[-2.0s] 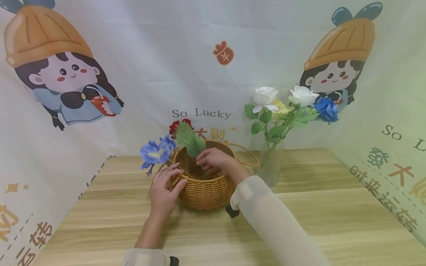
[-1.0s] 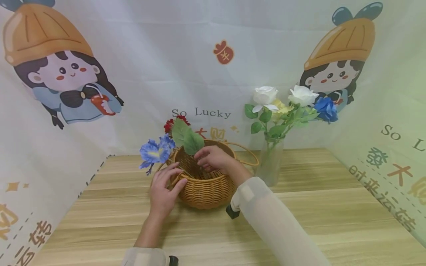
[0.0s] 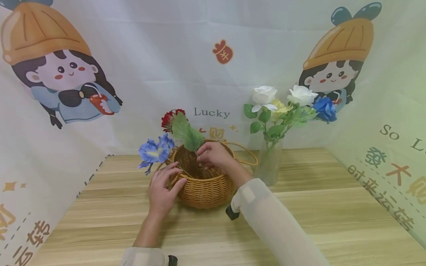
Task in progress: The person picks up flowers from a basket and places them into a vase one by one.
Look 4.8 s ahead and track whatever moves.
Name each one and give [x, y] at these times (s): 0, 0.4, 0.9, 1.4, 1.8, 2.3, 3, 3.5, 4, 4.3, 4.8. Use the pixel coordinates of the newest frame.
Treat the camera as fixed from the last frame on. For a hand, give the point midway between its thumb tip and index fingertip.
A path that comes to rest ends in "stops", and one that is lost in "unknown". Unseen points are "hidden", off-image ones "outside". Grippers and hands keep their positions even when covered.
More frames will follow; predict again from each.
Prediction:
red artificial flower: [182, 129] [186, 124] [195, 112] [205, 106] [226, 93] [248, 78] [272, 74] [292, 64] [301, 59] [304, 66] [305, 78]
right hand: [194, 155] [195, 152] [198, 146] [203, 141] [216, 131] [232, 120] [253, 114] [268, 106] [276, 101] [276, 106] [277, 114]

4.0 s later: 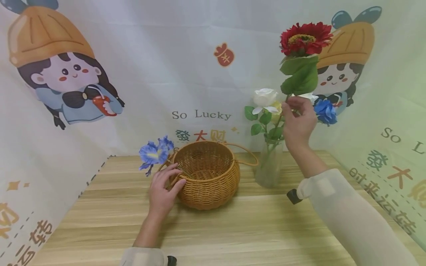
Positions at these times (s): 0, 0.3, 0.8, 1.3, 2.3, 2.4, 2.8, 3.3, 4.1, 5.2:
red artificial flower: [301, 62] [304, 69] [306, 81] [302, 90] [276, 112] stops
right hand: [276, 104] [277, 108] [277, 116] [275, 122] [268, 130] [267, 130] [267, 132] [266, 135] [251, 140] [214, 138]

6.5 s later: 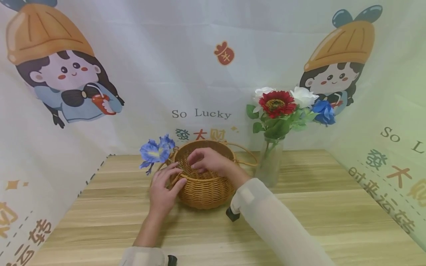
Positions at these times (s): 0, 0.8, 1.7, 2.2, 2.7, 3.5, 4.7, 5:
light blue artificial iris: [157, 151] [158, 151] [163, 141] [182, 120] [191, 111] [206, 104] [233, 98] [250, 92]
right hand: [187, 162] [185, 170] [189, 160] [193, 150] [197, 145] [204, 141] [223, 134] [232, 131]

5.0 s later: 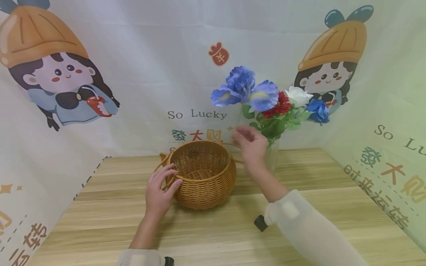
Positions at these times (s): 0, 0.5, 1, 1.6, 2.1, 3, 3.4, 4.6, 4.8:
light blue artificial iris: [245, 92] [280, 86] [288, 90] [315, 83] [338, 77] [339, 87] [328, 96] [302, 98] [303, 99]
right hand: [228, 131] [247, 124] [258, 128] [276, 121] [289, 113] [288, 116] [282, 121] [270, 126] [271, 125]

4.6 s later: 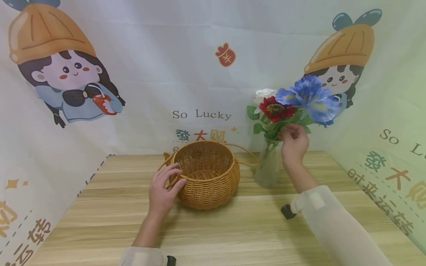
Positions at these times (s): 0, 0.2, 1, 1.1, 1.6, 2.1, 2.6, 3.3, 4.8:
light blue artificial iris: [308, 100] [309, 102] [305, 107] [306, 108] [308, 108] [309, 107] [308, 106] [307, 108] [307, 110]
right hand: [274, 128] [276, 127] [278, 129] [278, 130] [279, 131] [279, 130] [279, 130] [276, 132] [277, 143]

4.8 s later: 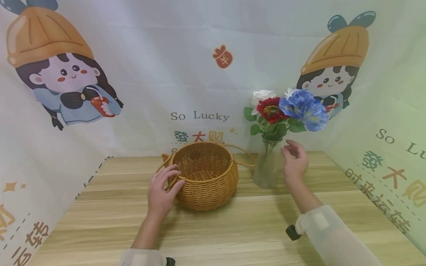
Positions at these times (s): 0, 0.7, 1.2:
right hand: [275, 144] [277, 151] [279, 158]

